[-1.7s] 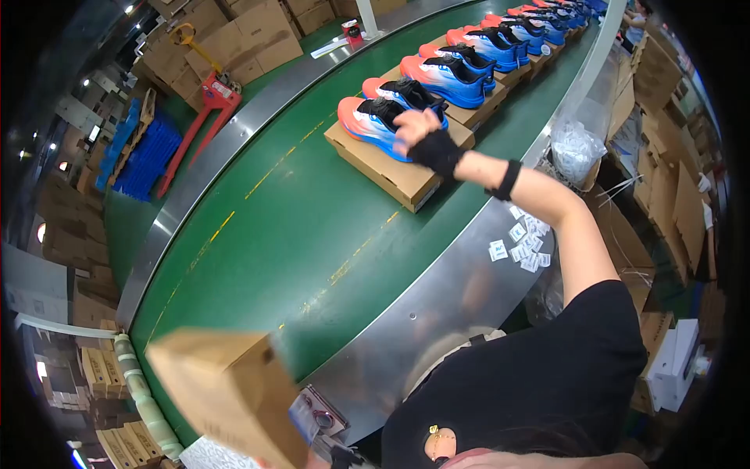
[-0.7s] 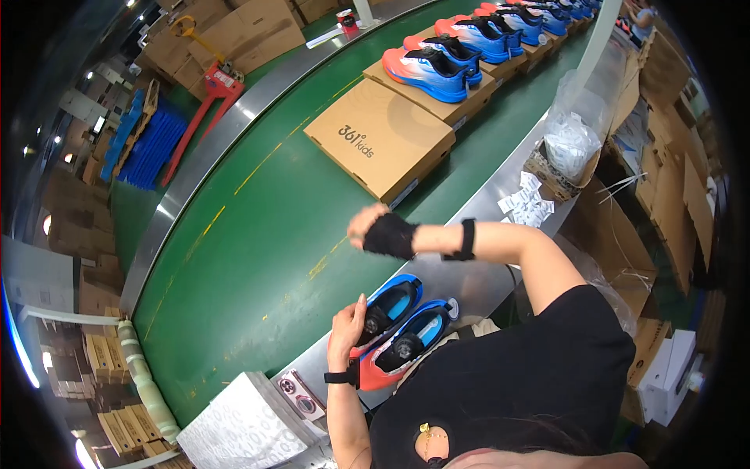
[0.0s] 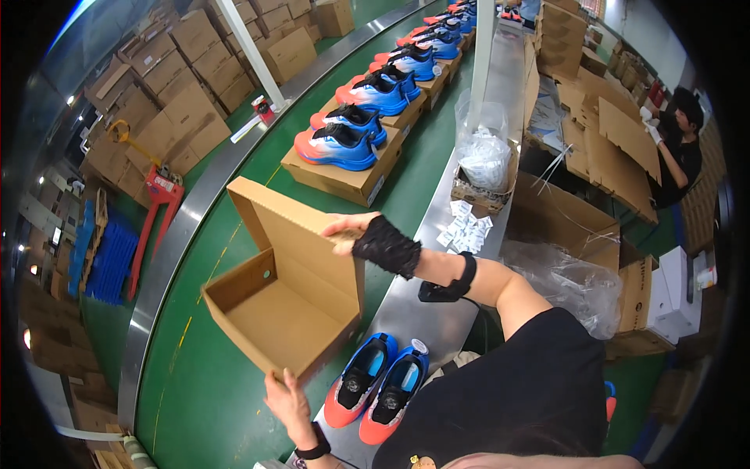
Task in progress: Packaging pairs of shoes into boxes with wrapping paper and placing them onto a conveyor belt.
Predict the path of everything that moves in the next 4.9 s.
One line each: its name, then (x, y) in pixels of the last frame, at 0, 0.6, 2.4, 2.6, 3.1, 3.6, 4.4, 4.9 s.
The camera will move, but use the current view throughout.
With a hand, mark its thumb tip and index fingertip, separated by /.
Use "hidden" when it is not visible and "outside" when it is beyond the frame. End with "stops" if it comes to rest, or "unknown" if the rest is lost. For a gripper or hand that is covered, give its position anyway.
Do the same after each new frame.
blue and coral sneaker with tag: (395, 394) (395, 394) (395, 394) (395, 394) (395, 394) (388, 401) (275, 349) (289, 409)
patterned white wrapping paper sheet: hidden hidden (194, 446) (209, 357) (226, 339) (253, 314) (241, 347) (221, 355)
left hand: (292, 372)/(275, 370) (285, 415)/(286, 409) (232, 373)/(190, 358) (273, 357)/(219, 341) (241, 403)/(226, 410) (262, 373)/(265, 380) (216, 406)/(224, 401) (280, 376)/(265, 373)
right hand: (340, 252)/(327, 236) (432, 290)/(433, 284) (273, 376)/(264, 363) (287, 245)/(292, 250) (359, 204)/(360, 204) (425, 373)/(422, 367) (279, 349)/(285, 337) (301, 323)/(290, 309)

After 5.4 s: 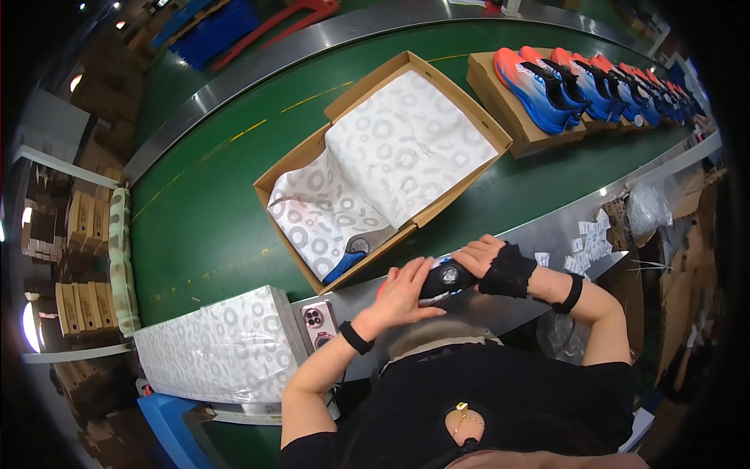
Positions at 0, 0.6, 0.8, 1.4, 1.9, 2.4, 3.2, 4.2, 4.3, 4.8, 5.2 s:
cardboard shoe box: (375, 178) (374, 167) (381, 156) (365, 194) (419, 209) (450, 198) (250, 409) outside outside hidden hidden
cardboard shoe box: (516, 124) (516, 124) (516, 124) (516, 124) (516, 124) (516, 124) (516, 124) (503, 102) (503, 107) (487, 143) (463, 156)
blue and coral sneaker: (438, 279) (348, 193) (360, 186) hidden hidden hidden hidden hidden hidden hidden hidden
blue and coral sneaker with tag: (531, 91) (531, 91) (531, 91) (531, 91) (531, 91) (531, 91) (516, 96) (471, 317) stops
blue and coral sneaker: (555, 84) (555, 84) (555, 84) (555, 84) (555, 84) (555, 84) (531, 91) (453, 280) stops
left hand: (437, 303)/(427, 259) (346, 194)/(357, 204) (366, 198)/(373, 209) (318, 235)/(329, 233) (356, 228)/(363, 223) (379, 225)/(392, 222) (274, 440)/(270, 429) (470, 258)/(456, 263) (478, 252)/(459, 244) (403, 215)/(382, 207) (378, 240)/(375, 239)
right hand: (477, 284)/(458, 256) (430, 228)/(429, 220) (434, 210)/(437, 197) (433, 235)/(412, 220) (444, 271)/(431, 248) (423, 288)/(415, 257) (527, 96)/(522, 81) (473, 154)/(471, 147) (481, 155)/(478, 149) (599, 160)/(598, 134) (525, 266)/(531, 258)

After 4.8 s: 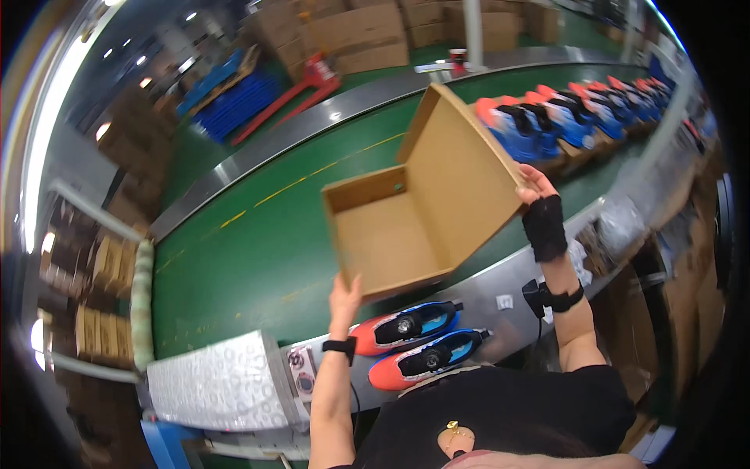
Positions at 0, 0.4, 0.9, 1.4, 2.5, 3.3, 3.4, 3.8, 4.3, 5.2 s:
cardboard shoe box: (422, 205) (418, 220) (418, 223) (412, 228) (395, 253) stops
blue and coral sneaker with tag: (428, 360) (428, 360) (428, 360) (428, 360) (428, 360) (428, 360) (418, 362) (363, 302) (345, 252) (300, 323)
patterned white wrapping paper sheet: hidden hidden hidden hidden (417, 175) (420, 223) (420, 217) (402, 217) (360, 229) (352, 251)
small white desiccant packet: (505, 301) (496, 304) (381, 249) (352, 263) hidden hidden hidden hidden hidden hidden
left hand: (358, 275)/(345, 270) (345, 298)/(346, 298) (418, 340)/(429, 322) (403, 331)/(421, 316) (332, 300)/(324, 266) (307, 298)/(315, 297) (322, 290)/(328, 287) (286, 301)/(286, 298) (251, 287)/(256, 288) (388, 347)/(379, 320)
right hand: (517, 193)/(516, 168) (495, 312)/(500, 303) (384, 273)/(388, 256) (375, 309)/(369, 304) (504, 164)/(504, 169) (470, 348)/(471, 337) (462, 369)/(462, 363) (416, 323)/(416, 317) (364, 261)/(373, 257) (455, 301)/(457, 298)

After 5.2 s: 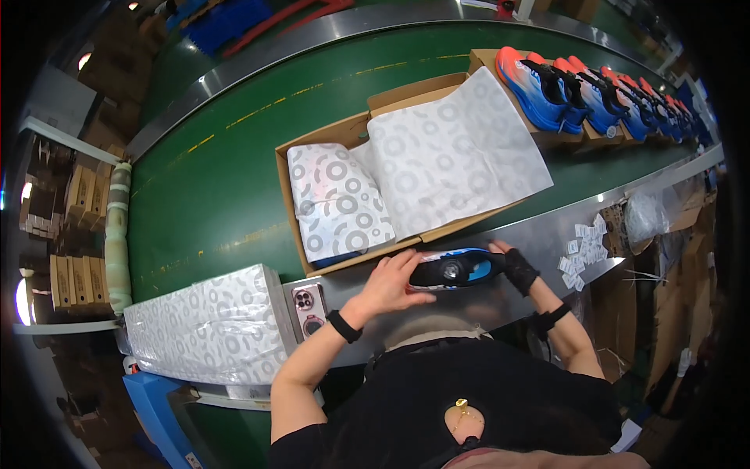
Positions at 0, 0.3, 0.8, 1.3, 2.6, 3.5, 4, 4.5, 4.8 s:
cardboard shoe box: (393, 178) (393, 178) (393, 178) (348, 166) (182, 385) hidden hidden hidden hidden
blue and coral sneaker: (449, 270) (403, 254) (334, 185) hidden hidden hidden hidden hidden hidden
left hand: (431, 293)/(422, 260) (384, 286)/(373, 254) (316, 184)/(328, 189) (295, 205)/(308, 200) (223, 431)/(228, 399) unknown
right hand: (491, 246)/(489, 243) (463, 247)/(443, 235) (447, 258)/(442, 253) (432, 219)/(425, 187) unknown

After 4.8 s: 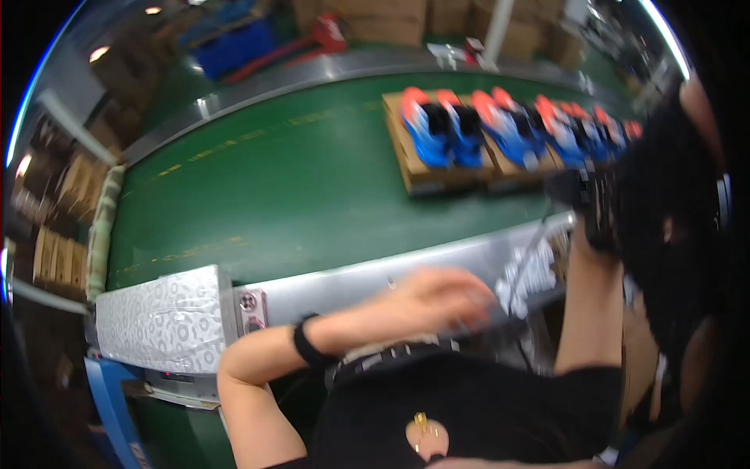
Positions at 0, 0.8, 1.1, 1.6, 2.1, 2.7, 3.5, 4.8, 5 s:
cardboard shoe box: (436, 171) (436, 171) (436, 171) (419, 142) (384, 192) (386, 190) (378, 196) (342, 165) (342, 165)
blue and coral sneaker with tag: (425, 128) (409, 142) (370, 296) (387, 318) stops
blue and coral sneaker: (461, 129) (440, 126) (379, 251) (380, 282) stops
patterned white wrapping paper sheet: hidden hidden hidden hidden hidden hidden (156, 331) (408, 183) (404, 185)
small white desiccant packet: hidden hidden hidden hidden hidden (474, 263) (348, 220) hidden hidden
left hand: (473, 317)/(482, 321) (299, 280)/(303, 277) (349, 240)/(341, 226) (377, 259)/(372, 262) (362, 259)/(350, 260) (256, 264)/(258, 259) (135, 343)/(138, 343) (294, 250)/(263, 229) (267, 244)/(258, 252)
right hand: (545, 92)/(552, 61) (436, 159)/(443, 143) (411, 275)/(411, 269) (417, 181)/(411, 161) (483, 247)/(495, 236) (473, 264)/(477, 249) (352, 277)/(342, 264) (531, 169)/(531, 173) (522, 181)/(521, 191)

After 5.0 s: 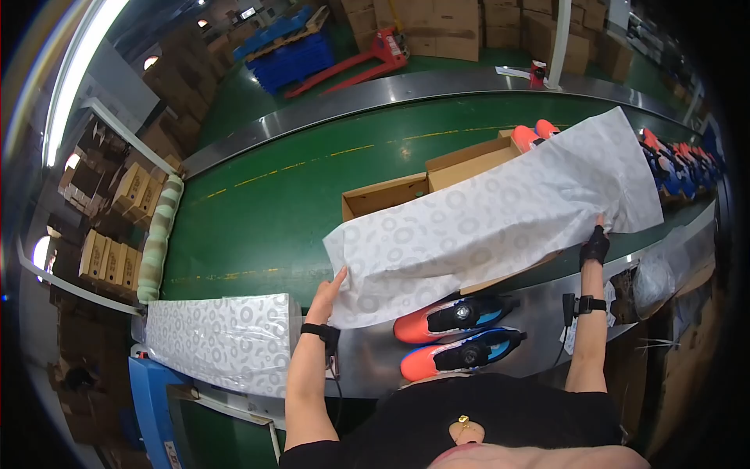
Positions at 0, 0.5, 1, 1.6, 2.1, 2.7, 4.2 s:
cardboard shoe box: (439, 205) (439, 205) (439, 205) (439, 205) (439, 205) (439, 205) (380, 235)
blue and coral sneaker with tag: (461, 354) (460, 357) (414, 237) (369, 291) (338, 240) hidden hidden
blue and coral sneaker: (452, 319) (452, 319) (452, 319) (452, 319) (444, 318) (419, 351) hidden
patterned white wrapping paper sheet: (492, 223) (469, 226) (477, 219) (412, 218) (420, 219) (397, 232) hidden
left hand: (345, 271)/(333, 276) (344, 260)/(345, 268) (315, 248)/(317, 255) (377, 239)/(380, 234) (381, 278)/(381, 260) (388, 363)/(386, 322) (350, 262)/(351, 263)
right hand: (598, 217)/(596, 227) (496, 358)/(499, 347) (447, 282)/(447, 266) (388, 279)/(388, 264) (463, 335)/(456, 300) (419, 337)/(397, 310) (445, 272)/(426, 257)

